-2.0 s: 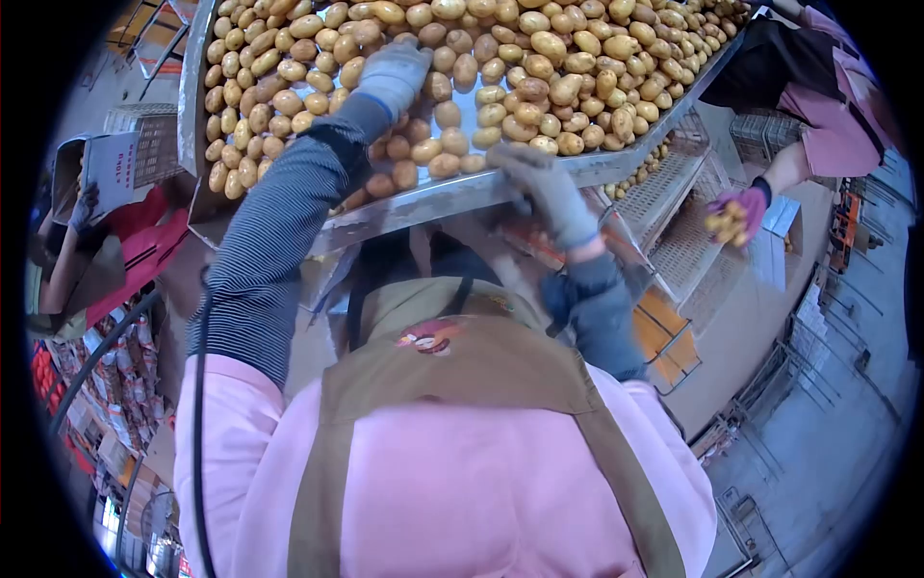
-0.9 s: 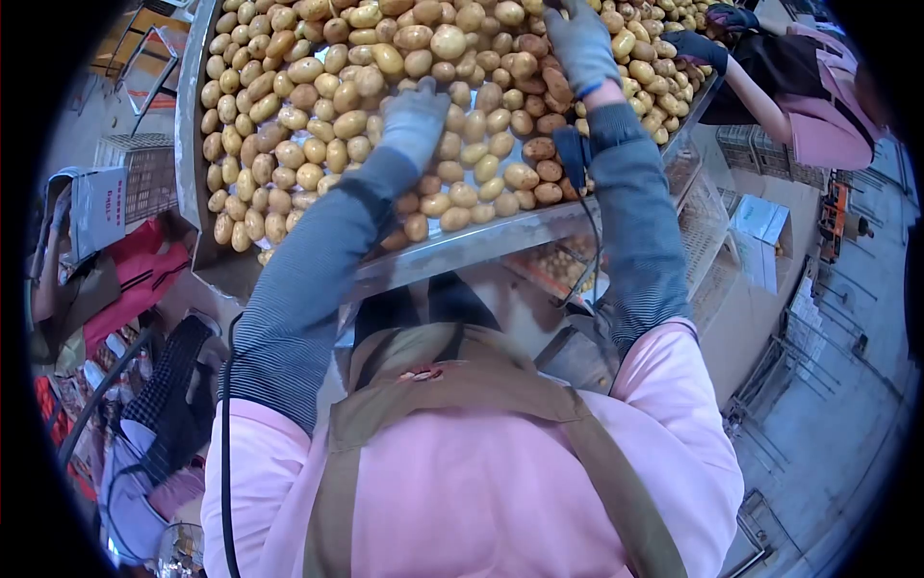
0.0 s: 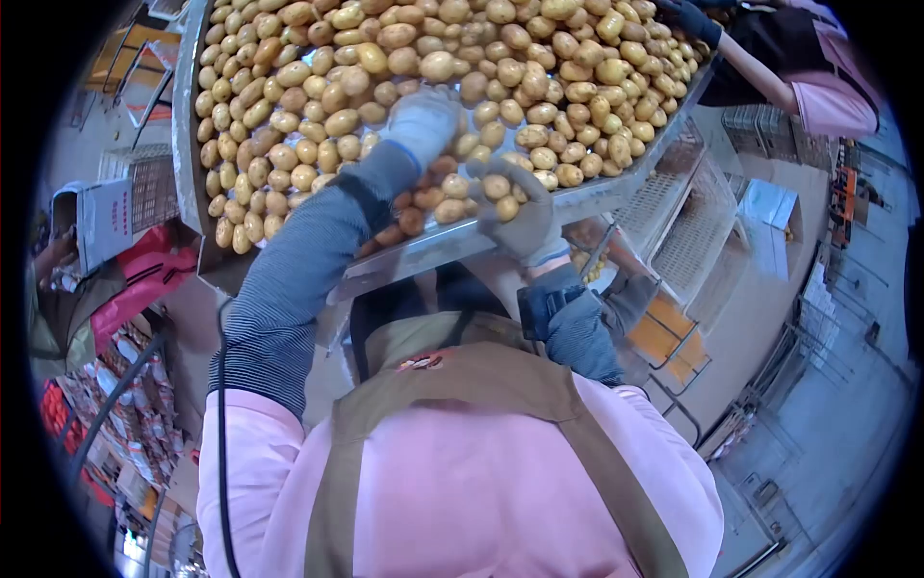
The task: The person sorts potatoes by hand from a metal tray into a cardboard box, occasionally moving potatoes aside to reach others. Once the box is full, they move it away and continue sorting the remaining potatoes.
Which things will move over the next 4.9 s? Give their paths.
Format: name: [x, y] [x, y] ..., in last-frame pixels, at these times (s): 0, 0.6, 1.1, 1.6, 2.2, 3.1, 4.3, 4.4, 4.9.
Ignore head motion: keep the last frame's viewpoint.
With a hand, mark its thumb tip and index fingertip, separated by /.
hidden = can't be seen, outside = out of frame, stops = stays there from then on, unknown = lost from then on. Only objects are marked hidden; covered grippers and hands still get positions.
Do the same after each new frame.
handful of small potatoes: hidden hidden hidden hidden hidden hidden [501, 186] [477, 195] [479, 159]
left hand: [439, 115]/[444, 98] [463, 44]/[474, 27] [446, 56]/[464, 34] [462, 59]/[462, 42] [596, 297]/[604, 278] [405, 116]/[409, 106] [432, 110]/[421, 89] [465, 149]/[452, 116] [387, 94]/[398, 76]
right hand: [497, 192]/[486, 170] [589, 188]/[595, 164] [473, 77]/[482, 67] [541, 143]/[537, 128] [637, 292]/[626, 282] [463, 64]/[467, 45] [500, 167]/[482, 143] [467, 185]/[467, 153] [465, 171]/[467, 117]

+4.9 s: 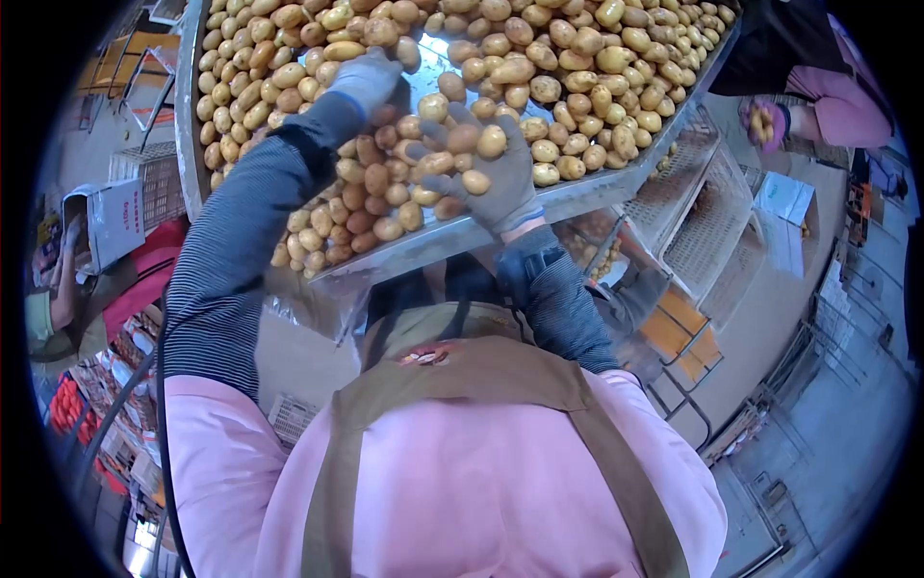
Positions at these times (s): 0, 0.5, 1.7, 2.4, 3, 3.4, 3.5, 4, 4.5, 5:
handful of small potatoes: [466, 156] [507, 183] [675, 271] hidden hidden hidden hidden hidden hidden hidden
large oval tan potato: hidden hidden hidden hidden hidden hidden hidden [272, 291] [308, 252] [439, 270]
left hand: [381, 90]/[392, 72] [468, 143]/[464, 120] [551, 144]/[561, 137] [359, 203]/[381, 197] [394, 227]/[384, 201] [266, 188]/[273, 183] [233, 241]/[242, 232] [258, 295]/[268, 273] [276, 276]/[315, 276] [406, 279]/[426, 290]
right hand: [451, 168]/[454, 112] [491, 202]/[512, 150] [678, 278]/[672, 263] [520, 177]/[520, 173] [623, 267]/[623, 256] [506, 195]/[500, 178] [438, 216]/[424, 198] [288, 208]/[274, 173] [315, 266]/[305, 240] [432, 275]/[426, 257]

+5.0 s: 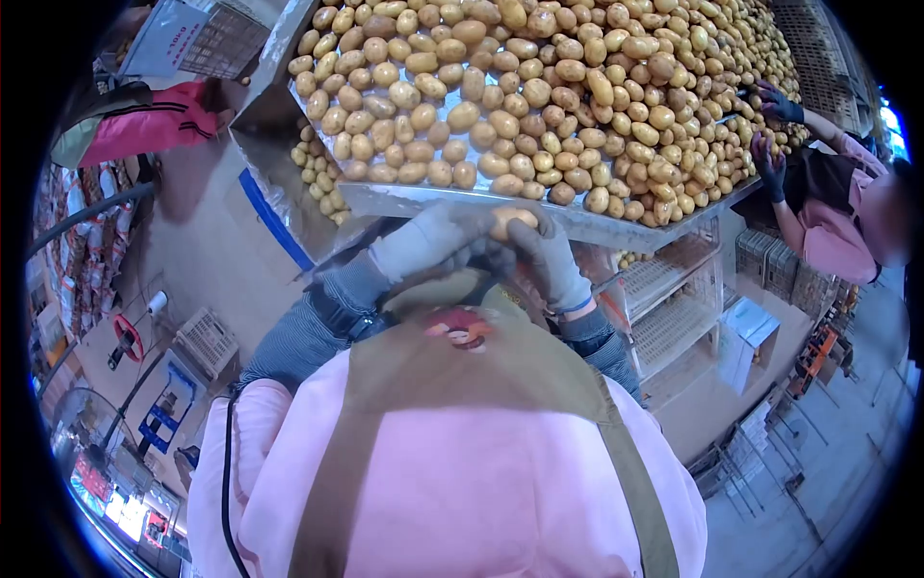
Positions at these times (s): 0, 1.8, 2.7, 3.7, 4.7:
left hand: [488, 213]/[490, 235] [383, 34]/[387, 23] [301, 134]/[304, 125] [366, 97]/[367, 85] [410, 129]/[413, 112]
right hand: [506, 223]/[500, 208] [629, 265]/[627, 260] [389, 168]/[379, 127] [439, 54]/[447, 23] [481, 120]/[494, 87]

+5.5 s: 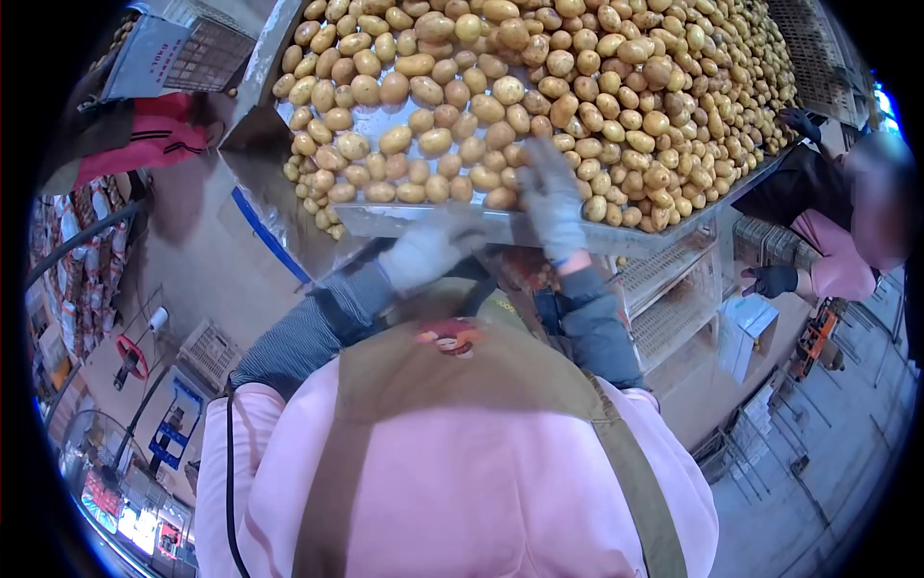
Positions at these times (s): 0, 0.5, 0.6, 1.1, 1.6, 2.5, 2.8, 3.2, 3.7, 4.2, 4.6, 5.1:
few small yellow potatoes: hidden hidden hidden hidden [528, 187] [532, 198] [561, 228] [606, 333] hidden hidden hidden hidden
left hand: [478, 230]/[482, 211] [470, 68]/[474, 60] [487, 83]/[487, 69] [483, 59]/[492, 49] [500, 73]/[504, 54] [511, 132]/[515, 115] [471, 67]/[466, 59] [463, 173]/[449, 145] [536, 253]/[544, 234] [566, 168]/[573, 163] [549, 130]/[552, 133] [511, 226]/[507, 228]
right hand: [517, 173]/[529, 143] [500, 116]/[499, 111] [517, 113]/[506, 104] [565, 151]/[561, 135] [548, 148]/[528, 136] [537, 175]/[522, 165] [570, 202]/[557, 213] [615, 315]/[608, 312] [567, 296]/[555, 285] [644, 238]/[660, 230] [636, 127]/[670, 121] [547, 261]/[560, 237]

